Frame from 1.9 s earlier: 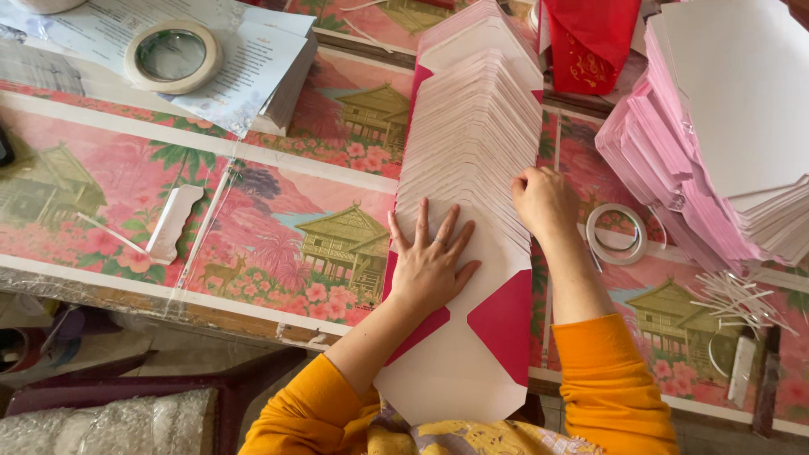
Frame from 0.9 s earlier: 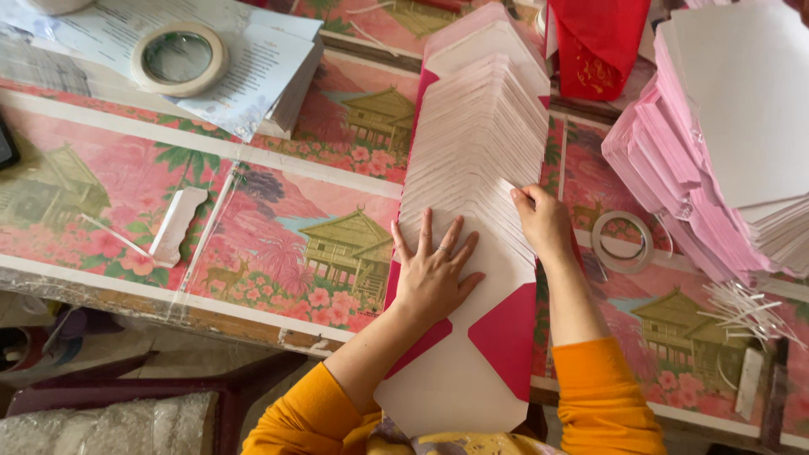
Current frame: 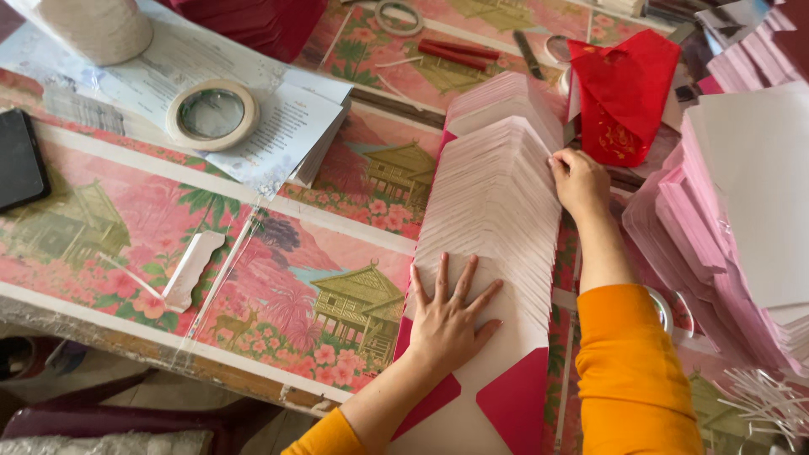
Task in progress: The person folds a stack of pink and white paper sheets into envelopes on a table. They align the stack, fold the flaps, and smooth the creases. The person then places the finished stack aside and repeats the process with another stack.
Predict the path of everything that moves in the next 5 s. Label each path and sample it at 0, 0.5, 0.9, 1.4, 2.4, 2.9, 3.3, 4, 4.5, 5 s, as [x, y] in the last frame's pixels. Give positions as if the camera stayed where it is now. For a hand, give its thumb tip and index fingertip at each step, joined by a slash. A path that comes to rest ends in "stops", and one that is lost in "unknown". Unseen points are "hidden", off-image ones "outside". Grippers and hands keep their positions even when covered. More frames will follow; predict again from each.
fanned stack of pink and white envelope sheets: [483, 278] [488, 259] [490, 252] [492, 214] [496, 223] [492, 224] [493, 226] [490, 229] stops
left hand: [498, 327]/[500, 285] [502, 307]/[505, 266] [506, 300]/[507, 258] [508, 256]/[509, 220] [512, 261]/[511, 227] [510, 262]/[511, 227] [510, 262]/[511, 227] [509, 270]/[509, 235] stops
right hand: [552, 160]/[554, 157] [561, 142]/[569, 136] [559, 125]/[548, 138] [554, 130]/[560, 127] [526, 198]/[538, 183] [545, 179]/[545, 178] [532, 173]/[533, 168] [532, 177]/[534, 171] [519, 183]/[528, 169] [520, 179]/[532, 160]

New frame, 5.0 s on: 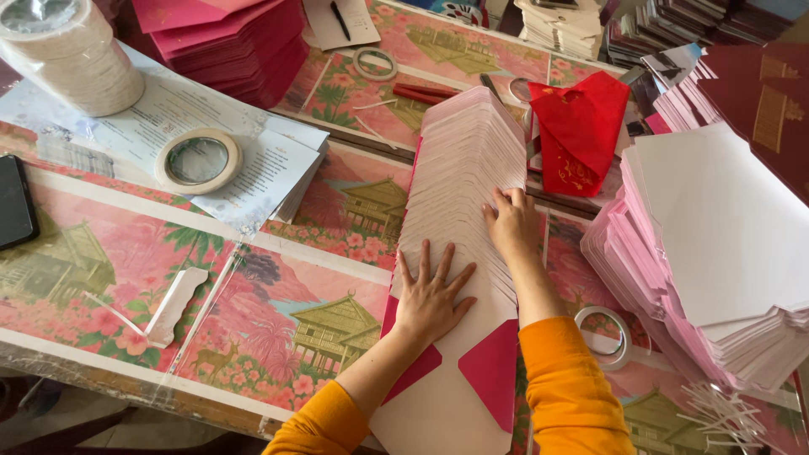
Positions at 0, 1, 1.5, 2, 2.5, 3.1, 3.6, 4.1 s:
fanned stack of pink and white envelope sheets: [458, 262] [457, 268] [455, 271] [456, 272] [454, 272] [454, 277] stops
left hand: [475, 300]/[474, 267] [472, 311]/[471, 276] [470, 313]/[470, 279] [471, 319]/[471, 284] [472, 322]/[470, 285] [472, 330]/[470, 291] [472, 336]/[470, 297] [467, 343]/[468, 305]
right hand: [486, 208]/[496, 191] [482, 202]/[493, 185] [481, 199]/[493, 184] [484, 197]/[495, 182] [483, 192]/[494, 172] stops

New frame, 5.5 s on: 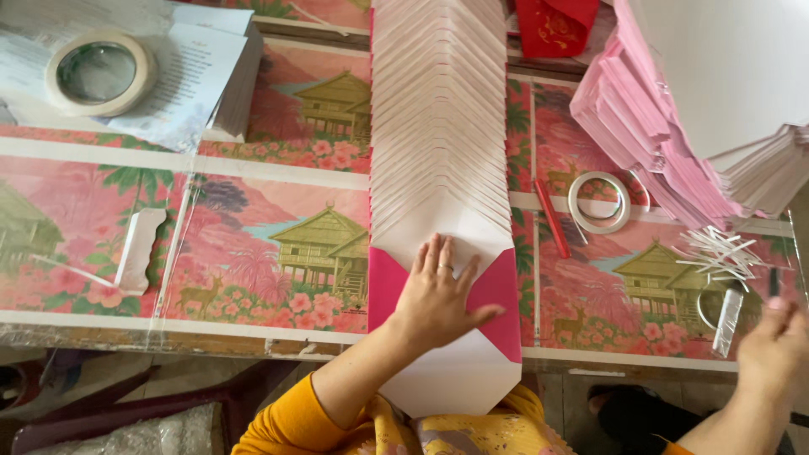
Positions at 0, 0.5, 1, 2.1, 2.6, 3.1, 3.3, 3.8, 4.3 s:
dark flat blade tool: [774, 291] [467, 241] hidden [494, 173] [495, 183] [482, 185] [453, 206] hidden hidden
bunch of white tape backing strips: hidden hidden hidden hidden hidden hidden [393, 198] [415, 165] [396, 115]
left hand: [498, 309]/[476, 254] [486, 317]/[491, 282] [481, 318]/[485, 283] [484, 315]/[491, 269] [486, 315]/[492, 271] [485, 318]/[491, 275] [483, 319]/[485, 279] [469, 259]/[456, 210] [469, 250]/[458, 210]
right hand: [773, 302]/[767, 320] [471, 243]/[470, 210] [414, 189]/[385, 167] [488, 186]/[497, 181] [491, 191]/[498, 184] [473, 196]/[475, 163] [425, 200]/[407, 170] [442, 153]/[424, 125] [428, 108]/[412, 89]

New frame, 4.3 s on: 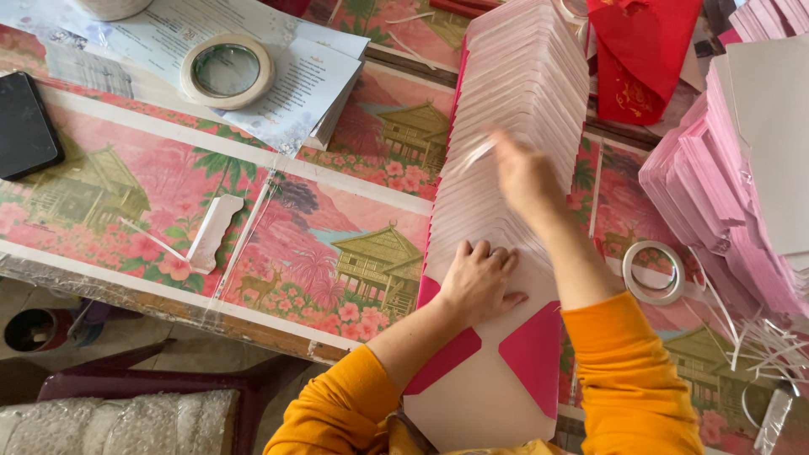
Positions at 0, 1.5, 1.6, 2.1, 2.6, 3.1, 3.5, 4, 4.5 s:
bunch of white tape backing strips: [475, 155] [485, 106] [477, 96] [470, 99] [533, 281] [548, 222] [540, 149] [612, 59] [705, 352]
left hand: [520, 296]/[516, 255] [522, 273]/[521, 230] [522, 273]/[521, 230] [524, 272]/[524, 227] [496, 270]/[512, 217] [501, 258]/[508, 215] stops
right hand: [508, 155]/[497, 134] [497, 118]/[482, 93] [492, 110]/[481, 86] [490, 103]/[480, 78] [559, 291]/[566, 263] [544, 240]/[548, 207] [551, 161]/[556, 132] [636, 91]/[647, 46] [700, 358]/[724, 315]

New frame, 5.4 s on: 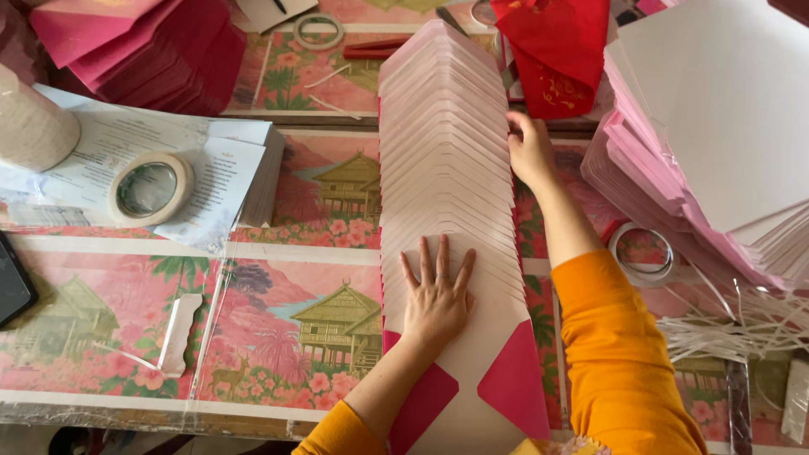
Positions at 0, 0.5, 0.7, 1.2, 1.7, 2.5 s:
fanned stack of pink and white envelope sheets: [453, 253] [453, 253] [453, 254] [431, 334] [440, 326] [434, 323]
left hand: [466, 300]/[472, 257] [466, 301]/[473, 258] [467, 301]/[476, 259] [420, 349]/[464, 339] stops
right hand: [514, 138]/[507, 116] [500, 131]/[509, 117] [507, 173]/[518, 154] [599, 333]/[600, 328] [510, 368]/[500, 350] [486, 346]/[497, 357]

